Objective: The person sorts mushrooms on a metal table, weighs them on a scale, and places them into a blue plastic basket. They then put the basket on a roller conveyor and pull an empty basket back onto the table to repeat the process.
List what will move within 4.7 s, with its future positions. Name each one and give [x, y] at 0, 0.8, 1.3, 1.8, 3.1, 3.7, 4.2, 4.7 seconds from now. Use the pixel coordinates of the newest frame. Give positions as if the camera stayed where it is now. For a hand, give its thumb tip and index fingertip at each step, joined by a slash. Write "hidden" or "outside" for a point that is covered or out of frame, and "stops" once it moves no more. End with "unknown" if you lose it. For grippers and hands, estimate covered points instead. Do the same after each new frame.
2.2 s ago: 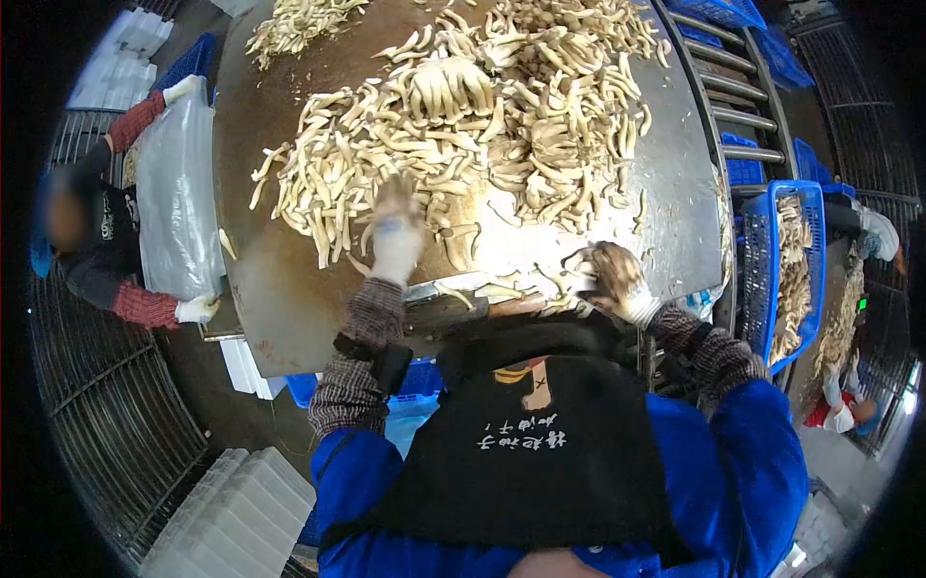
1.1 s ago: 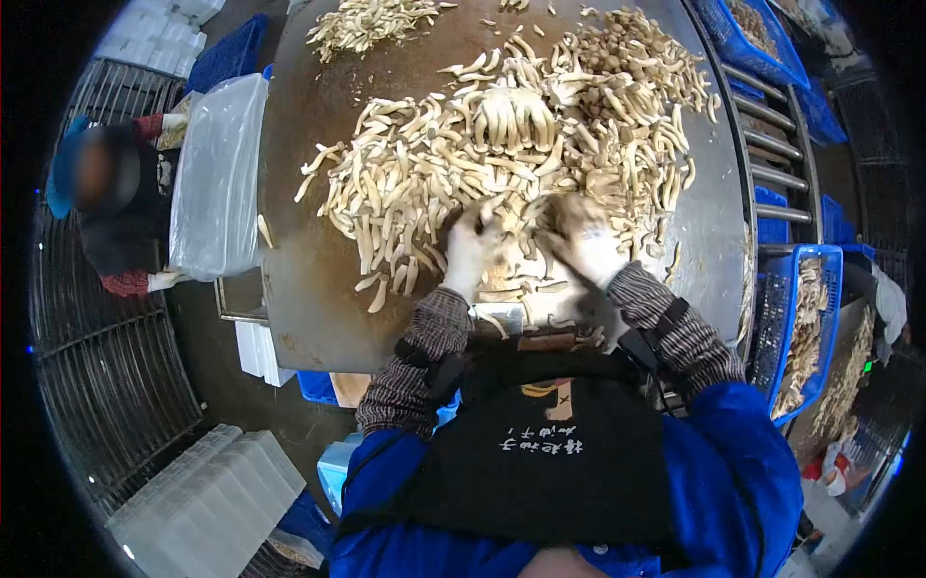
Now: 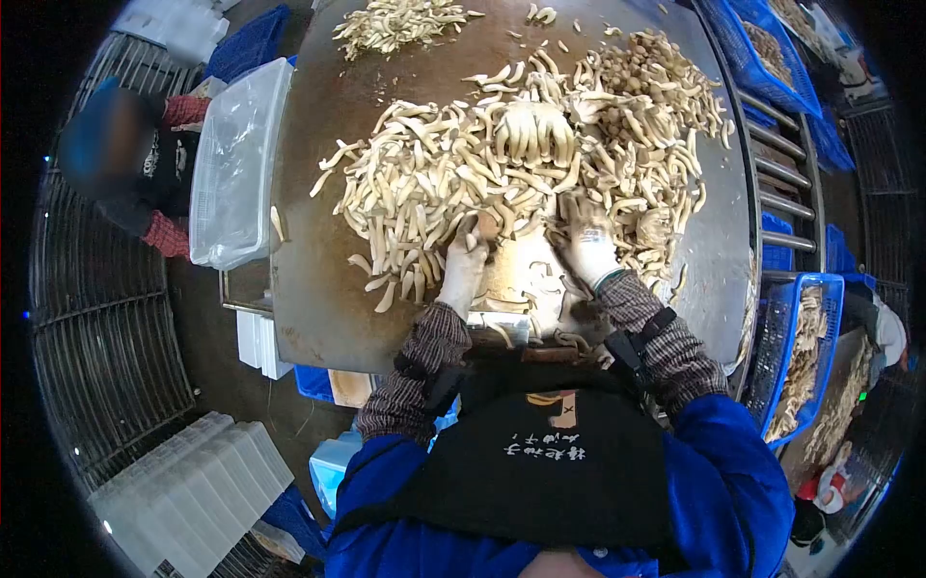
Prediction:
large mushroom cluster: [532, 133] [532, 133] [532, 133] [515, 115] [493, 209] hidden hidden hidden
bunch of loose pale mushrooms: hidden hidden hidden hidden hidden [487, 258] [474, 258] [501, 241]
left hand: [492, 245]/[485, 224] [426, 212]/[423, 201] [456, 194]/[452, 180] [532, 232]/[527, 203] [493, 222]/[495, 212] [471, 198]/[456, 198] [427, 198]/[424, 185] [487, 229]/[482, 220]
right hand: [554, 241]/[568, 198] [465, 199]/[471, 168] [463, 209]/[458, 184] [510, 145]/[487, 118] [503, 219]/[516, 199] [493, 185]/[491, 184] [483, 180]/[495, 173] [522, 233]/[520, 207]

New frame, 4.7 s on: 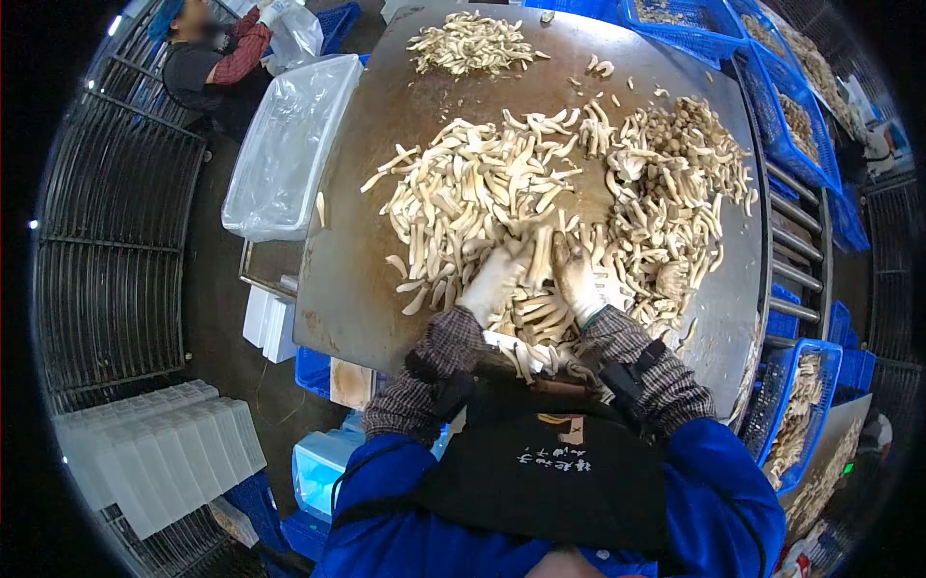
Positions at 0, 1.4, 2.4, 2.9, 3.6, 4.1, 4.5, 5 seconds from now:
bunch of loose pale mushrooms: [537, 267] [521, 269] [519, 272] [522, 264] [529, 274] [554, 283] [548, 264] [551, 264]
small dark mushroom piece: hidden hidden hidden hidden hidden hidden [508, 253] [496, 270]
left hand: [531, 252]/[525, 244] [502, 241]/[510, 234] [507, 246]/[505, 231] [493, 250]/[490, 233] [459, 216]/[454, 207] [559, 260]/[555, 247] [505, 259]/[510, 254] [545, 259]/[537, 233]
right hand: [554, 265]/[557, 241] [547, 248]/[545, 241] [525, 261]/[527, 252] [538, 242]/[539, 244] [599, 237]/[597, 220] [566, 262]/[560, 243] [585, 193]/[584, 188] [565, 229]/[572, 213]

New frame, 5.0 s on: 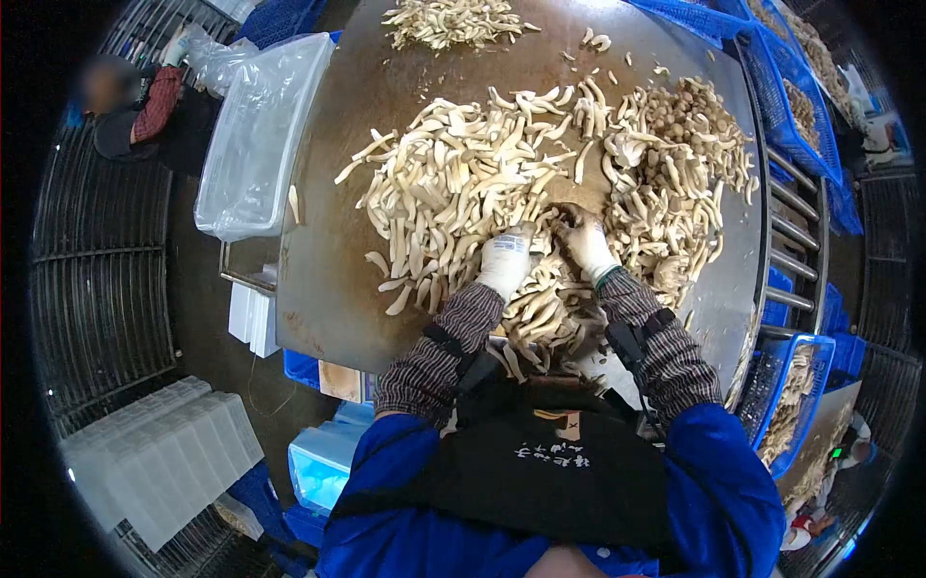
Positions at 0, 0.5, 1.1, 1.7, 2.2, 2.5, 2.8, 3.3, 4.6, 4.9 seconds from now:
bunch of loose pale mushrooms: [544, 260] [512, 260] [531, 293] [518, 289] [518, 275] [498, 258] [497, 260] [557, 258] [570, 278] [570, 291]
small dark mushroom piece: [484, 269] [470, 289] [370, 408] hidden hidden hidden hidden hidden hidden hidden
brown mushroom scraps: hidden hidden hidden hidden hidden hidden hidden hidden [666, 305] [656, 416]
left hand: [537, 256]/[529, 227] [464, 284]/[455, 263] [369, 397]/[376, 401] [507, 297]/[515, 287] [514, 273]/[508, 251] [464, 238]/[467, 230] [462, 245]/[449, 238] [547, 262]/[555, 263] [547, 287]/[556, 281] [567, 293]/[578, 285]
right hand: [559, 222]/[566, 203] [514, 223]/[515, 205] [541, 323]/[535, 287] [532, 294]/[535, 272] [543, 274]/[529, 254] [535, 217]/[552, 196] [532, 257]/[540, 230] [563, 267]/[567, 242] [664, 309]/[666, 298] [655, 413]/[652, 411]

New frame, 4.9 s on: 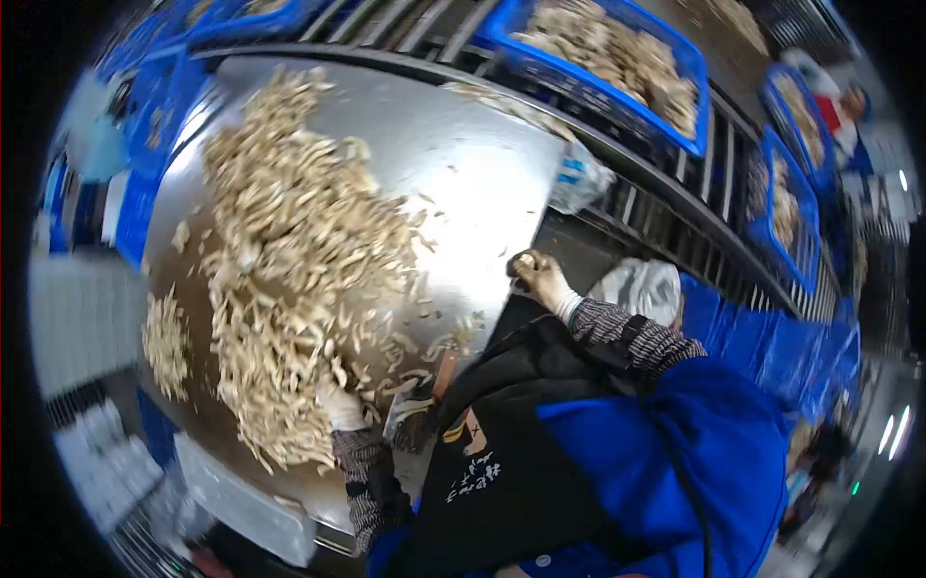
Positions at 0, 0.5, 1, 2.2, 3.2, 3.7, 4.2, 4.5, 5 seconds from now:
bunch of loose pale mushrooms: [336, 361] [353, 336] [346, 343] [332, 349] [299, 375] [299, 373] [299, 363] [294, 380] [293, 367]
brown mushroom scraps: [524, 262] [680, 302] hidden hidden hidden hidden hidden hidden hidden
left hand: [335, 367]/[334, 350] [365, 346]/[363, 330] [364, 363]/[335, 334] [386, 501]/[383, 500] [293, 391]/[297, 375] [298, 375]/[298, 367] [303, 373]/[286, 365] [286, 389]/[294, 376] [280, 388]/[279, 375]
right hand: [516, 264]/[517, 264] [671, 292]/[664, 293] [372, 348]/[353, 325] [339, 318]/[318, 322] [310, 367]/[299, 350] [303, 380]/[293, 366] [302, 355]/[299, 337] [286, 380]/[281, 362] [289, 357]/[289, 351]

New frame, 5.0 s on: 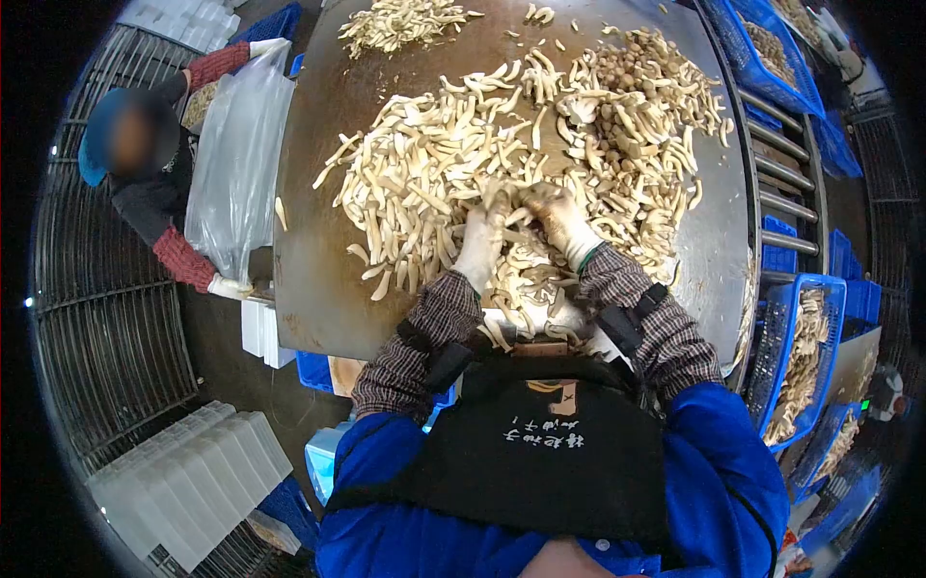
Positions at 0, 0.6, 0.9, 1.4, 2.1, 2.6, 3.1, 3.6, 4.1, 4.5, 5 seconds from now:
bunch of loose pale mushrooms: [515, 205] [514, 211] [497, 232] [548, 239] [574, 251] [538, 221] [527, 211] [493, 191] [520, 195] [527, 181] [534, 172]
left hand: [494, 199]/[489, 186] [504, 205]/[500, 202] [458, 188]/[442, 180] [518, 254]/[517, 244] [563, 288]/[564, 269] [511, 231]/[508, 215] [518, 222]/[520, 224] [484, 225]/[486, 214] [525, 201]/[513, 174] [507, 205]/[500, 180] [512, 193]/[520, 184]
right hand: [527, 199]/[523, 192] [526, 201]/[517, 199] [533, 247]/[531, 228] [587, 249]/[595, 240] [612, 225]/[620, 197] [563, 225]/[561, 213] [541, 212]/[535, 212] [510, 176]/[508, 151] [527, 210]/[524, 200] [558, 110]/[574, 89] [548, 186]/[547, 170]

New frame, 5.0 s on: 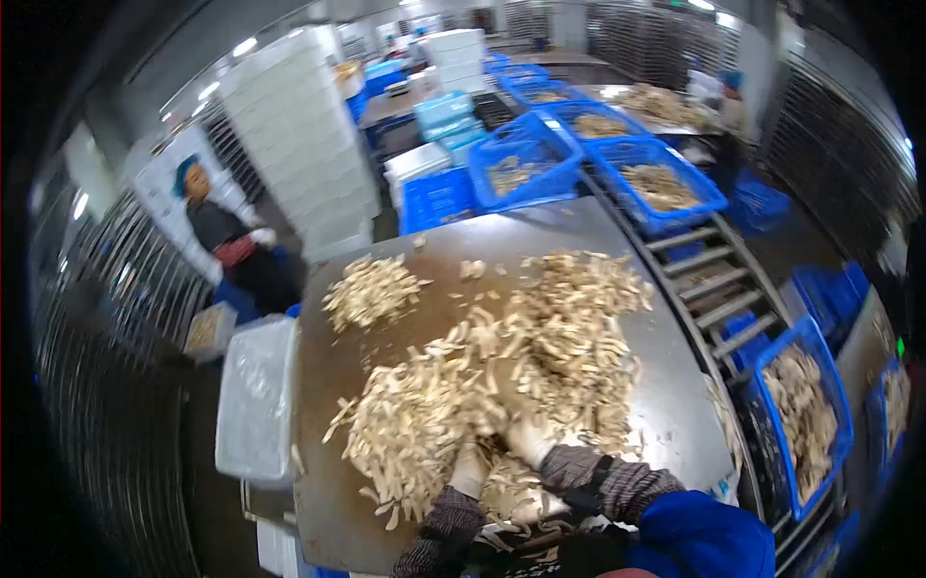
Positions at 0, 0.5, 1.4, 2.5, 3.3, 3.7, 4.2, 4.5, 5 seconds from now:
bunch of loose pale mushrooms: [489, 416] [497, 445] [486, 467] [457, 421] [473, 424] [471, 460] [476, 461] [479, 464] [516, 461]
left hand: [475, 436]/[483, 426] [484, 442]/[501, 436] [470, 459]/[479, 455] [453, 442]/[450, 437] [489, 448]/[451, 420] [446, 449]/[462, 443] [474, 470]/[467, 455] [479, 474]/[472, 458] [499, 470]/[494, 455]
right hand: [501, 424]/[498, 411] [512, 453]/[496, 434] [500, 461]/[498, 448] [470, 412]/[473, 400] [483, 416]/[482, 406] [483, 459]/[483, 445] [489, 481]/[480, 457] [500, 484]/[486, 463] [591, 448]/[594, 411]

